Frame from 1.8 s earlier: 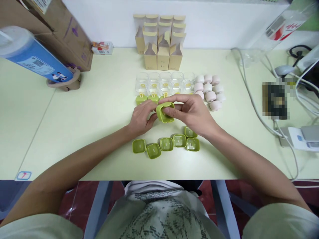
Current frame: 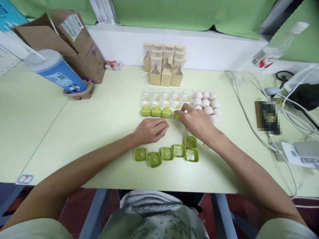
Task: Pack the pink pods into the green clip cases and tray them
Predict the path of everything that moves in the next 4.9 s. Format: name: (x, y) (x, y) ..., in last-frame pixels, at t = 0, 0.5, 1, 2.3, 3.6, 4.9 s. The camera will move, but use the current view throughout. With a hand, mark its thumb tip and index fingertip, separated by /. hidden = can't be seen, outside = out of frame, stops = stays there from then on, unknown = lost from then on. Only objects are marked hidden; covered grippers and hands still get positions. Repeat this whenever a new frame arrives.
green plastic case lid: (191, 141) (191, 141) (191, 141) (191, 141) (171, 126) (165, 127)
left hand: (165, 128)/(166, 129) (163, 126)/(170, 124) (163, 125)/(168, 124) (163, 125)/(168, 124) (170, 132)/(170, 120) (169, 132)/(168, 122)
right hand: (183, 117)/(178, 116) (183, 113)/(180, 114) (183, 113)/(178, 115) (203, 127)/(199, 130) (173, 121)/(170, 126) (170, 127)/(169, 132)

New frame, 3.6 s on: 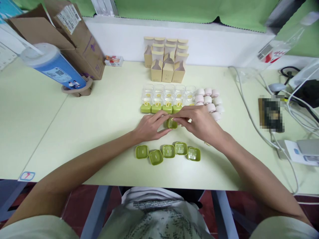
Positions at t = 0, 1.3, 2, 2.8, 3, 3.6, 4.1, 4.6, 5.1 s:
green plastic case lid: (172, 123) (166, 125) (165, 124) (166, 121) (169, 114) (165, 117) stops
left hand: (172, 129)/(171, 118) (170, 129)/(170, 120) (168, 128)/(170, 117) (169, 126)/(170, 115) (168, 122)/(167, 108) (170, 130)/(166, 107) (170, 127)/(165, 110) (168, 125)/(166, 110) (168, 124)/(165, 109)
right hand: (175, 119)/(171, 124) (171, 125)/(170, 130) (172, 124)/(171, 128) (172, 123)/(167, 127) (180, 108)/(176, 109) (167, 118)/(171, 120) (168, 114)/(171, 118) (168, 114)/(174, 119) (170, 109)/(176, 115)

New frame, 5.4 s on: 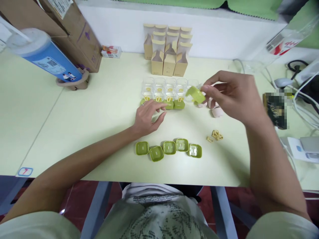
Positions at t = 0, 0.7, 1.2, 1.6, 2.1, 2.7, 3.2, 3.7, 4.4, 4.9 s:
green plastic case lid: (196, 95) (190, 104) stops
green plastic case lid: (142, 148) (142, 148) (142, 148) (142, 148) (156, 124) (165, 124) (164, 125) (165, 126) (172, 130) (171, 130)
small yellow loop: (202, 91) (192, 99) stops
small yellow loop: hidden hidden hidden hidden (208, 128) (168, 122) hidden hidden hidden hidden
left hand: (165, 113)/(166, 108) (163, 115)/(167, 117) (161, 116)/(164, 118) (142, 161)/(148, 139) (156, 130)/(158, 116) (166, 129)/(170, 117) (167, 131)/(170, 118) (169, 134)/(172, 117) (173, 137)/(177, 123) (168, 124)/(166, 128)
right hand: (198, 90)/(202, 95) (191, 103)/(190, 98) (211, 94)/(207, 97) (215, 145)/(211, 135) (212, 131)/(205, 128) (172, 123)/(169, 124) (170, 129)/(167, 133) (169, 130)/(165, 133) (169, 130)/(172, 124) (169, 131)/(169, 123)

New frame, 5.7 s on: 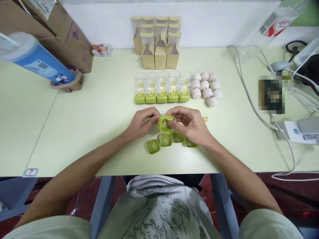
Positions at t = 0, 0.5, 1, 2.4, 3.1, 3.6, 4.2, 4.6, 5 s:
green plastic case lid: (166, 123) (165, 115) (148, 116) (139, 107) stops
green plastic case lid: (153, 146) (153, 146) (153, 146) (153, 143) (168, 115) stops
small yellow loop: hidden hidden (147, 112) (138, 102) stops
small yellow loop: hidden hidden hidden (191, 118) (175, 115) hidden hidden hidden hidden
left hand: (161, 116)/(160, 122) (155, 114)/(157, 109) (147, 122)/(149, 118) (152, 150)/(154, 134) (169, 121)/(173, 109) (169, 124)/(173, 110) (172, 126)/(169, 109) (173, 126)/(165, 109) (172, 125)/(160, 112)
right hand: (164, 125)/(166, 118) (167, 121)/(166, 109) (181, 108)/(178, 101) (193, 119)/(190, 118) (176, 117)/(174, 116) (173, 120)/(171, 124) (173, 123)/(167, 126) (175, 120)/(171, 124) (173, 121)/(170, 127)

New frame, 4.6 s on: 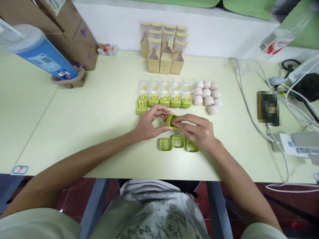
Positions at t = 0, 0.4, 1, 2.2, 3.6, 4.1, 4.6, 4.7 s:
green plastic case lid: (171, 121) (171, 121) (173, 116) (173, 119) (151, 111) stops
green plastic case lid: (165, 144) (165, 144) (165, 144) (165, 144) (165, 144) (164, 141) (171, 125) (172, 124)
small yellow loop: hidden hidden (173, 116) (179, 119) (152, 106) stops
small yellow loop: hidden hidden hidden hidden hidden (202, 131) (197, 123) (193, 122)
left hand: (174, 132)/(168, 115) (173, 130)/(163, 117) (172, 125)/(175, 108) (174, 127)/(175, 110) (136, 108)/(133, 101) (162, 147)/(169, 132) (168, 131)/(174, 120) (170, 131)/(176, 119)
right hand: (177, 126)/(173, 130) (175, 126)/(171, 133) (180, 115)/(176, 119) (182, 116)/(182, 122) (160, 112)/(155, 106) (198, 133)/(199, 131) (200, 123)/(194, 124) (194, 122)/(191, 122)

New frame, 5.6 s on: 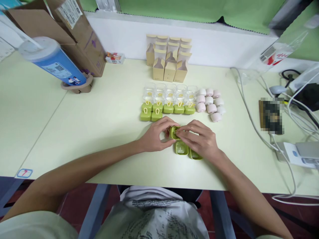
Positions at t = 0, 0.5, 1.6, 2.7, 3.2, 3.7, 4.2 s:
green plastic case lid: (174, 133) (173, 136) (179, 136) (182, 138) (181, 137) (180, 120) (167, 118)
small yellow loop: hidden hidden hidden (181, 137) (176, 127) (172, 119) (169, 113)
left hand: (176, 140)/(181, 129) (178, 145)/(185, 129) (178, 143)/(186, 130) (176, 135)/(171, 139) (176, 133)/(173, 134) (174, 145)/(176, 149) (174, 147)/(174, 150)
right hand: (179, 135)/(176, 139) (178, 139)/(175, 142) (175, 137)/(176, 128) (184, 134)/(179, 130) (185, 136)/(181, 128) (184, 123)/(177, 117) (176, 122)/(169, 120)

